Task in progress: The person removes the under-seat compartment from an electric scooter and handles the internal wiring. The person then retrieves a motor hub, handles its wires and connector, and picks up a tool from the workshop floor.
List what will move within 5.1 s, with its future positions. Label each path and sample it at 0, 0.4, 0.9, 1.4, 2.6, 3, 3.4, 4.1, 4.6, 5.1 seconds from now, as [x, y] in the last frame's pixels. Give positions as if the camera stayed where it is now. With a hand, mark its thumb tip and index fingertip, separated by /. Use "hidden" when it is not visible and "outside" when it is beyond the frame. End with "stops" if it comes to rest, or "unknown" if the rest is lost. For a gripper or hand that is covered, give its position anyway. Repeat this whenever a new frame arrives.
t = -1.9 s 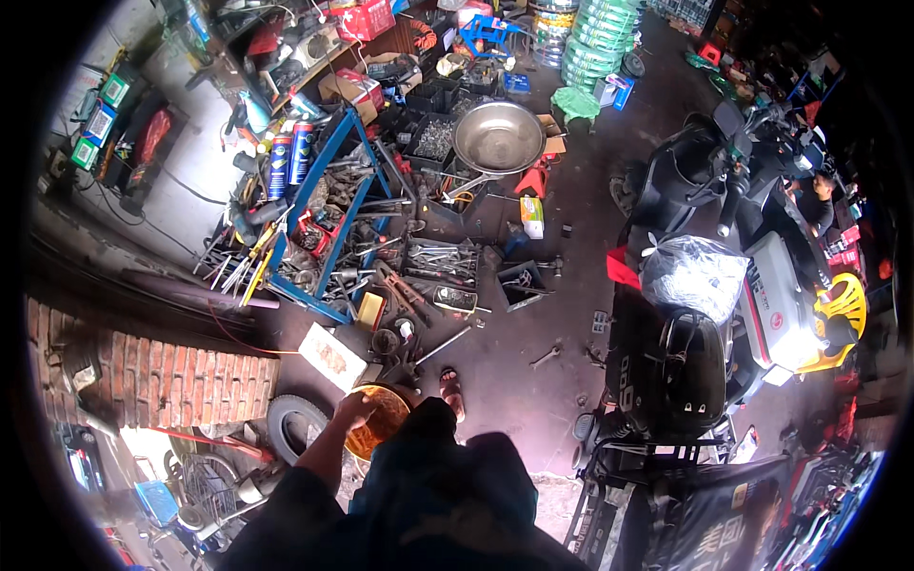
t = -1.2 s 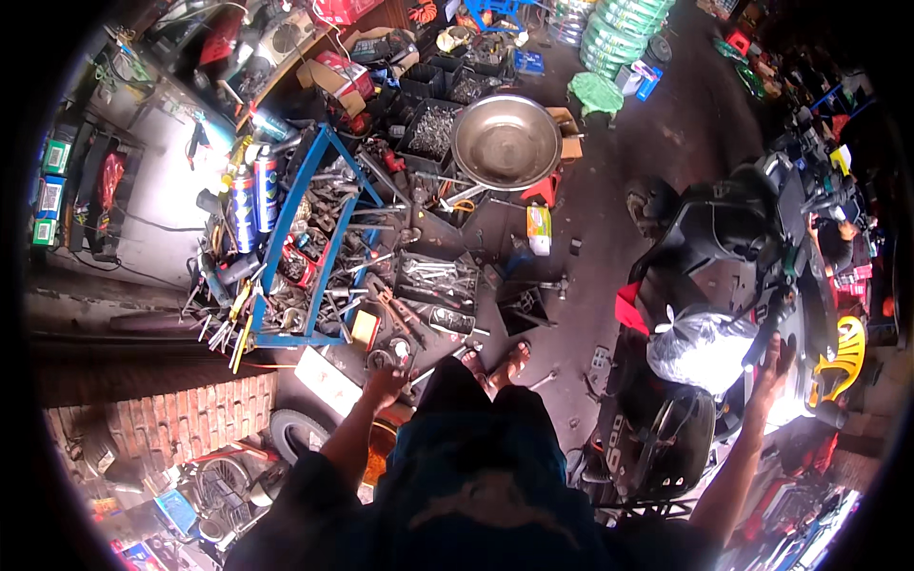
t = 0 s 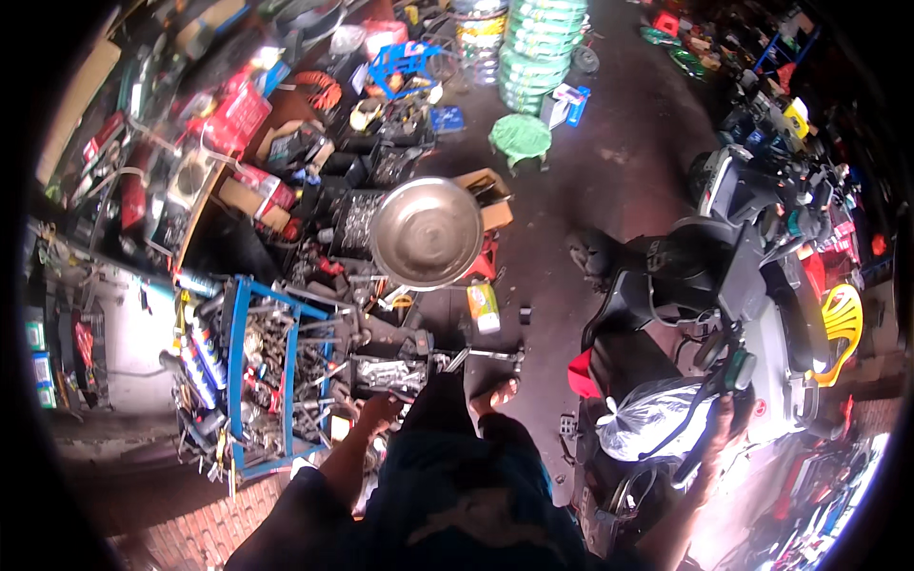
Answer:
left hand: [407, 409]/[404, 402] [445, 319]/[438, 311] [552, 220]/[550, 220] [541, 155]/[535, 154] [601, 82]/[594, 85] [619, 48]/[612, 50] [628, 48]/[623, 51] [628, 25]/[624, 28] [636, 39]/[630, 41] [631, 48]/[624, 51]
right hand: [726, 402]/[745, 386] [721, 422]/[743, 401] [687, 272]/[691, 276] [644, 196]/[641, 204] [702, 115]/[701, 117] [705, 93]/[704, 95] [707, 62]/[704, 62] [638, 29]/[638, 32] [602, 50]/[599, 50] [590, 50]/[590, 51]

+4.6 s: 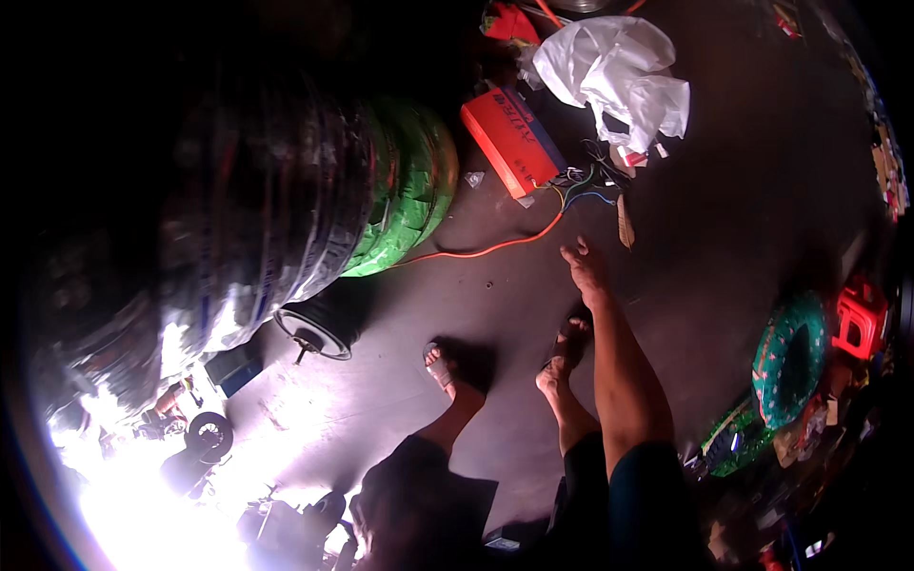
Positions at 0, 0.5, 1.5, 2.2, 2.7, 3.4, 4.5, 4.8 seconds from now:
round black hub motor with orange cable: [314, 331] [325, 331] [283, 351] [248, 412] [225, 445] [202, 427] [222, 494] [235, 504]
left hand: [430, 491]/[412, 465] [435, 449]/[415, 425] [391, 476]/[366, 449] [256, 488]/[271, 498] [231, 516]/[239, 526] [175, 505]/[180, 514] [170, 506]/[175, 510] [170, 525]/[174, 527]
right hand: [561, 258]/[576, 239] [562, 208]/[568, 204] [340, 518]/[344, 516] [316, 455]/[323, 431] [274, 457]/[281, 438] [221, 447]/[226, 432] [245, 465]/[243, 449] [236, 482]/[237, 474]

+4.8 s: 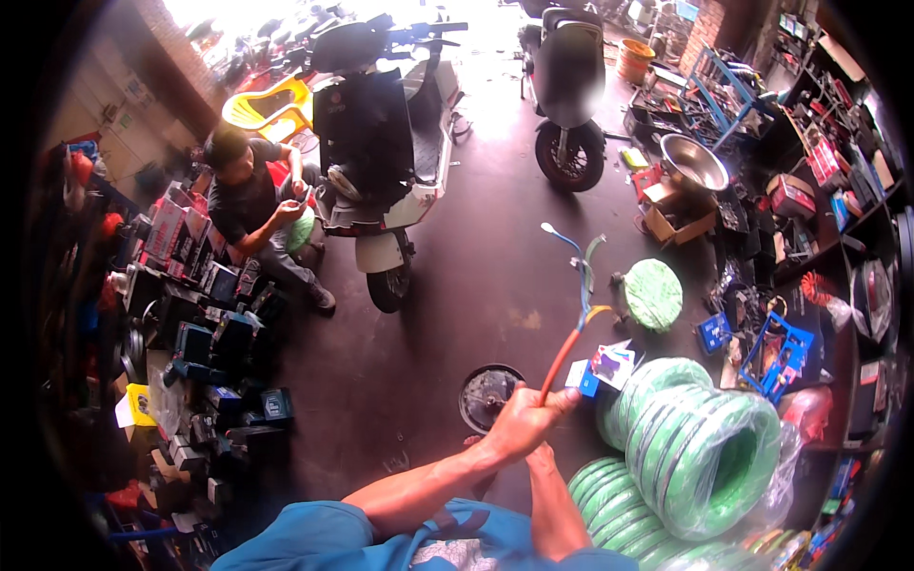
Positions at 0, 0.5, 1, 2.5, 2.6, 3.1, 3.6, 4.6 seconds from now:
round black hub motor with orange cable: [493, 398] [487, 225] [495, 201] [501, 172] [501, 171] [504, 164] stops
left hand: [572, 388]/[558, 424] [514, 208]/[520, 234] [529, 197]/[536, 210] [516, 205]/[495, 206] [515, 194]/[492, 194] [486, 185]/[483, 187] [502, 186]/[495, 180] [523, 169]/[516, 159]
right hand: [512, 444]/[517, 420] [533, 331]/[529, 312] [575, 277]/[573, 267] [513, 193]/[507, 201] [511, 195]/[508, 202] [513, 182]/[506, 193] [508, 159]/[500, 167] [530, 155]/[517, 163]

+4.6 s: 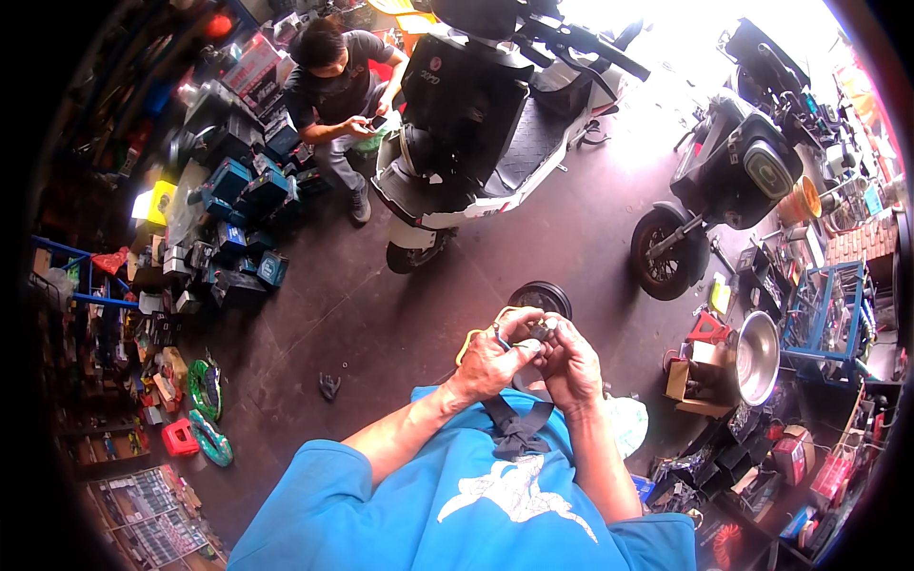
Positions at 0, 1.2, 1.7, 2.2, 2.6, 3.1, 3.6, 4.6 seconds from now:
left hand: [537, 343]/[544, 322] [567, 342]/[568, 329] [552, 341]/[556, 339] [552, 321]/[554, 329] [457, 266]/[464, 274] [447, 263]/[457, 263] [534, 312]/[544, 307] [555, 338]/[561, 331]
right hand: [566, 325]/[550, 316] [585, 315]/[583, 309] [575, 317]/[577, 307] [582, 313]/[579, 304] [608, 315]/[602, 312] [624, 326]/[619, 322] [568, 325]/[565, 309] [585, 323]/[570, 324]

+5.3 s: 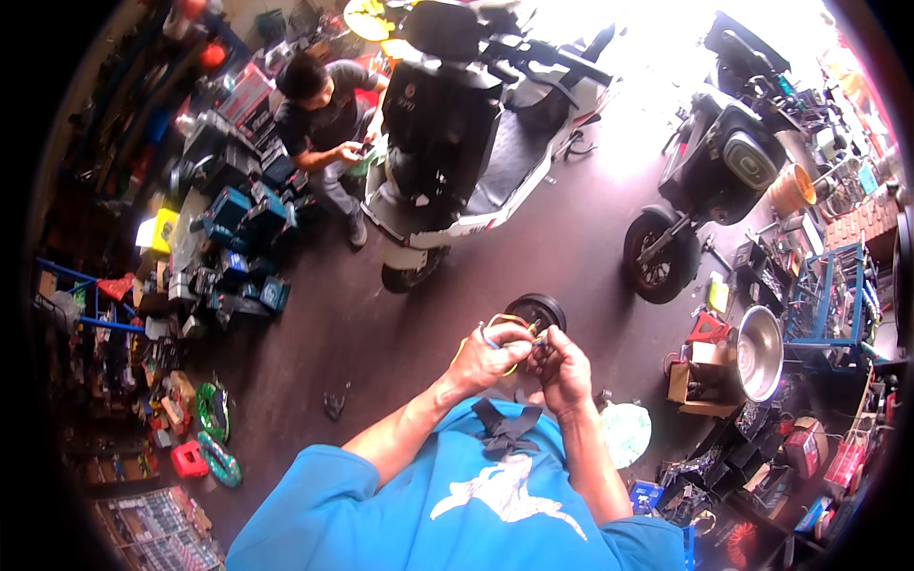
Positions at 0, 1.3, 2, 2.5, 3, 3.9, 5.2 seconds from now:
round black hub motor with orange cable: [534, 320] [564, 294] [603, 302] [582, 318] [617, 337] [719, 313] [698, 364]
left hand: [531, 345]/[534, 339] [462, 286]/[469, 292] [481, 315]/[477, 317] [469, 355]/[470, 362] [547, 331]/[547, 316] [624, 265]/[635, 269] [646, 296]/[659, 307]
right hand: [559, 328]/[543, 332] [618, 473]/[612, 477] [668, 389]/[665, 393] [649, 422]/[646, 423] [642, 430]/[637, 429] [700, 396]/[694, 398] [637, 476]/[631, 475]

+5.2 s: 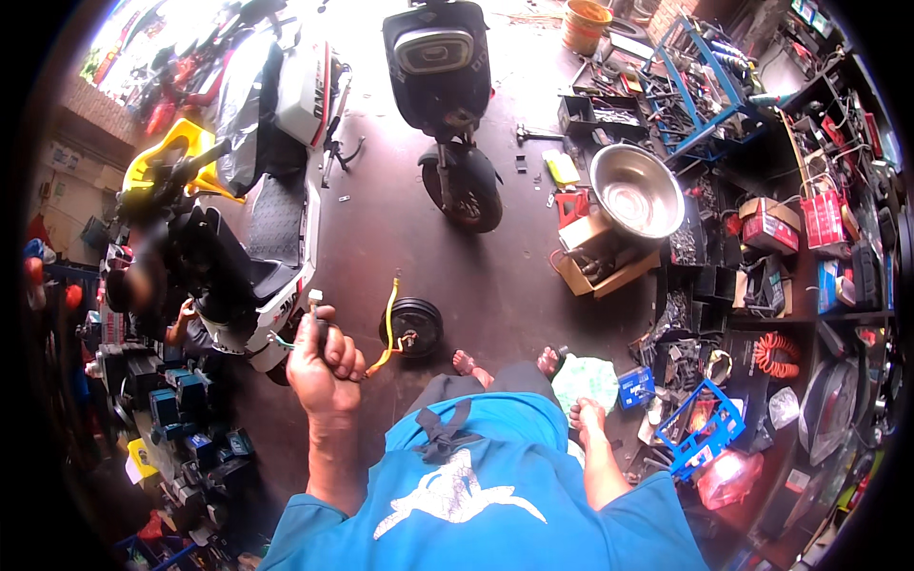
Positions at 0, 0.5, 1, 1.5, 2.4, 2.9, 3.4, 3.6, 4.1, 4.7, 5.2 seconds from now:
round black hub motor with orange cable: [411, 328] [421, 319] [441, 300] [507, 297] [494, 325] [487, 337] [463, 318] [463, 318] [463, 318] hidden hidden
left hand: [305, 315]/[331, 309] [341, 337]/[363, 329] [456, 351]/[476, 346] [517, 345]/[534, 345] [411, 445]/[404, 449] [454, 477]/[450, 484] [447, 374]/[431, 379] [456, 277]/[434, 276] [470, 106]/[458, 87] [457, 7]/outside outside
right hand: [581, 396]/[577, 398] [581, 350]/[578, 353] [658, 270]/[655, 275] [638, 300]/[637, 304] [647, 347]/[645, 353] [642, 307]/[640, 312] [666, 289]/[663, 294] [653, 315]/[651, 321] [644, 278]/[641, 282] [617, 244]/[615, 251] [634, 163]/[633, 171]

